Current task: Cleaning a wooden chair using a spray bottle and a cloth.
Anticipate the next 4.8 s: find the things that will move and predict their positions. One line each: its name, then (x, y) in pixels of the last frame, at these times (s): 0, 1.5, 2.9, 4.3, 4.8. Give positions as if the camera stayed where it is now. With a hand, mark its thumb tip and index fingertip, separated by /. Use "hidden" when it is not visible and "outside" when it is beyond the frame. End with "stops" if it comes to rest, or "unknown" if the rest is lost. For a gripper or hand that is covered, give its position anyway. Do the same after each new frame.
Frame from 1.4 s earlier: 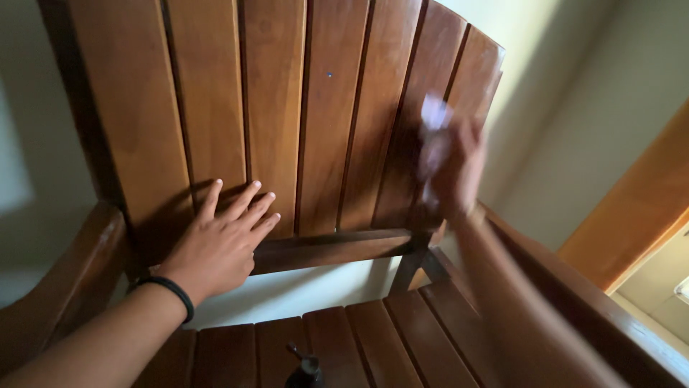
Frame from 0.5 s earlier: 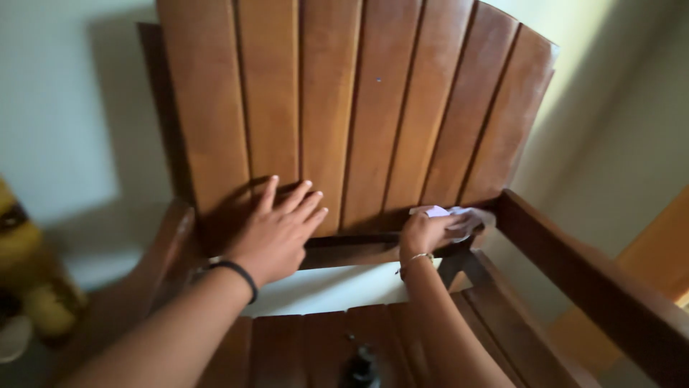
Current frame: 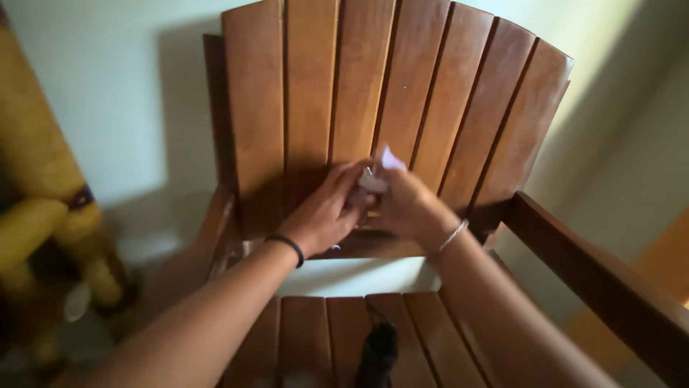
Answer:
light purple cloth: (379, 175) (205, 235) outside hidden outside
black spray bottle: (378, 354) (283, 244) outside outside outside
left hand: (368, 200)/(368, 157) (200, 243)/(204, 214) outside outside outside
right hand: (384, 148)/(364, 176) (235, 233)/(238, 182) outside outside outside

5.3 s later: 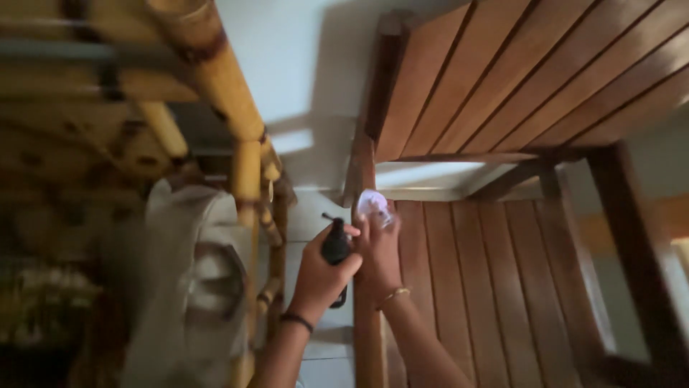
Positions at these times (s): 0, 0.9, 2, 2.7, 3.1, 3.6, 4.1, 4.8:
light purple cloth: (374, 207) (369, 138) (369, 218) (367, 150) (364, 124) (369, 192) (360, 146) (347, 218)
black spray bottle: (336, 253) (338, 144) (333, 195) (327, 161) (325, 149) (319, 154) (321, 176) (311, 229)
left hand: (355, 255)/(356, 236) (351, 152)/(352, 134) (355, 193)/(344, 196) (347, 159)/(340, 165) (343, 146)/(335, 155) (338, 152)/(331, 164) (341, 162)/(336, 179) (334, 225)/(322, 235)
right hand: (370, 224)/(378, 205) (351, 159)/(351, 142) (360, 249)/(355, 222) (356, 175)/(361, 153) (348, 147)/(359, 134) (355, 214)/(365, 200) (351, 170)/(353, 159) (335, 233)/(331, 220)

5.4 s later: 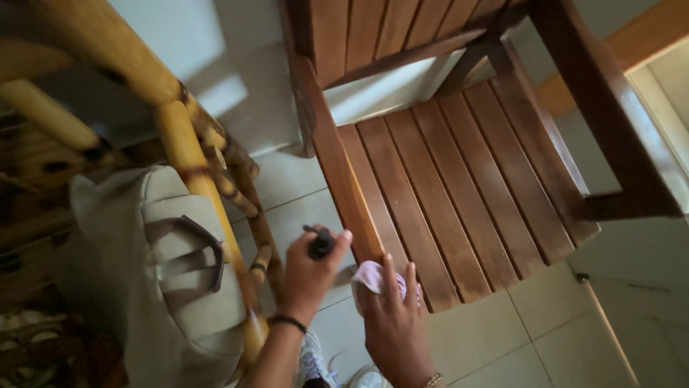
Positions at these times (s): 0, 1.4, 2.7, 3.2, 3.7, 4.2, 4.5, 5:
light purple cloth: (377, 280) (369, 219) (317, 60) (311, 48) (325, 121) (340, 127) (339, 135) (369, 129)
black spray bottle: (321, 245) (318, 227) (248, 77) (257, 79) (273, 123) (287, 146) (298, 136) (361, 122)
left hand: (345, 236)/(335, 248) (340, 211)/(325, 225) (258, 57)/(254, 78) (272, 63)/(266, 80) (293, 108)/(285, 128) (309, 130)/(303, 145) (311, 102)/(313, 133) (348, 76)/(376, 117)
right hand: (371, 304)/(363, 275) (360, 245)/(361, 217) (311, 88)/(314, 51) (296, 81)/(315, 44) (303, 143)/(330, 113) (330, 153)/(341, 116) (336, 138)/(336, 131) (356, 142)/(370, 118)

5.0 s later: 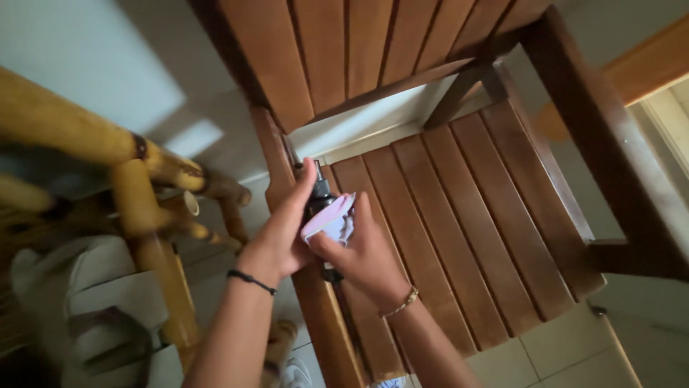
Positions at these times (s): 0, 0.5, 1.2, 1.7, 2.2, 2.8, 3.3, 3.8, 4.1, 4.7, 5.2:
light purple cloth: (331, 219) (380, 175) (343, 237) (334, 203) (287, 190) (287, 202) (291, 199) (291, 206) (302, 216) (334, 275) (333, 277)
black spray bottle: (323, 210) (360, 219) (350, 215) (360, 216) (380, 207) (323, 181) (338, 176) (374, 235) (380, 266) (411, 308) (419, 335)
left hand: (306, 164)/(343, 199) (347, 168)/(373, 175) (305, 158)/(325, 176) (359, 198)/(355, 211) (288, 205)/(287, 170) (286, 208)/(272, 177) (288, 203)/(277, 176) (285, 215)/(280, 183) (304, 229)/(299, 194) (338, 289)/(334, 253) (336, 291)/(332, 255)
right hand: (313, 238)/(335, 203) (376, 164)/(403, 146) (383, 158)/(359, 160) (402, 168)/(371, 169) (382, 170)/(417, 138) (304, 167)/(307, 131) (317, 170)/(325, 137) (353, 233)/(352, 202) (362, 265)/(358, 233) (393, 308)/(388, 274) (410, 351)/(397, 322)

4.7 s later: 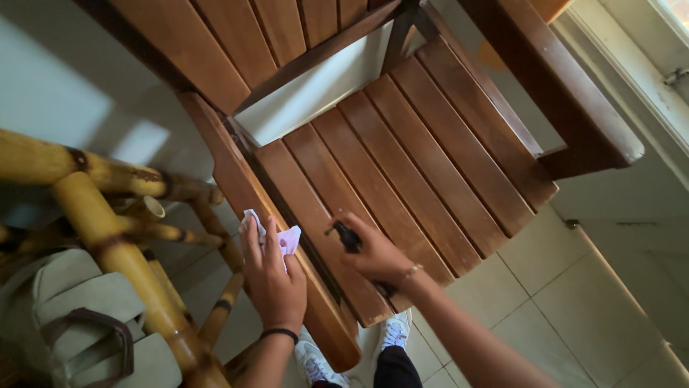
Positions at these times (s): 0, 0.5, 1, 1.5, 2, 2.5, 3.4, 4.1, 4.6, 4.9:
light purple cloth: (276, 237) (275, 239) (297, 229) (300, 226) (358, 256) (325, 274) (227, 138) (196, 109) (251, 183) (223, 144)
black spray bottle: (361, 252) (373, 275) (325, 248) (325, 229) (238, 208) (192, 206) (198, 201) (189, 196) (191, 191) (190, 187)
left hand: (284, 250)/(270, 216) (281, 252)/(268, 219) (306, 229)/(305, 222) (349, 227)/(317, 204) (264, 195)/(249, 194) (216, 183)/(186, 197) (211, 180)/(189, 206) (195, 175)/(183, 194) (202, 172)/(183, 190) (201, 170)/(178, 187)
right hand: (345, 256)/(333, 226) (367, 291)/(351, 268) (322, 206)/(310, 208) (320, 192)/(302, 208) (358, 251)/(345, 238) (337, 289)/(323, 264) (235, 148)/(223, 133) (201, 111)/(193, 99) (255, 186)/(252, 176) (228, 150)/(222, 131)

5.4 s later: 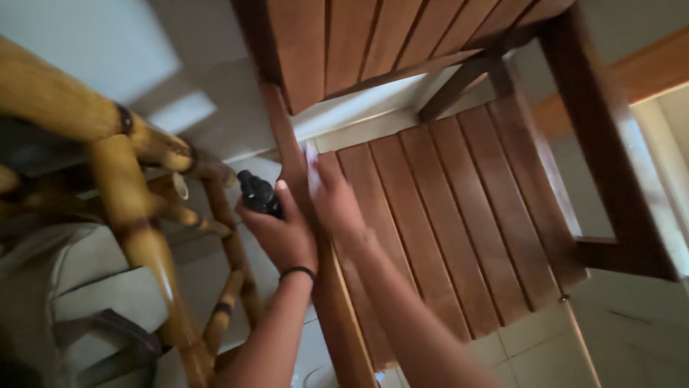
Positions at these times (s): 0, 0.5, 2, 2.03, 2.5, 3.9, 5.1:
light purple cloth: (312, 167) (302, 131) (368, 373) (372, 378) (377, 368) hidden (269, 152)
black spray bottle: (259, 195) (267, 196) (266, 200) (266, 199) (263, 197) (306, 283) (226, 263)
left hand: (283, 183)/(248, 190) (290, 184)/(256, 189) (297, 193)/(255, 197) (296, 192)/(255, 198) (292, 193)/(248, 202) (335, 284)/(322, 286) (247, 263)/(238, 267)
right hand: (320, 184)/(316, 162) (301, 128)/(299, 125) (388, 351)/(382, 343) (388, 358)/(385, 348) (356, 362)/(376, 330) (383, 315)/(375, 322) (277, 214)/(303, 206)

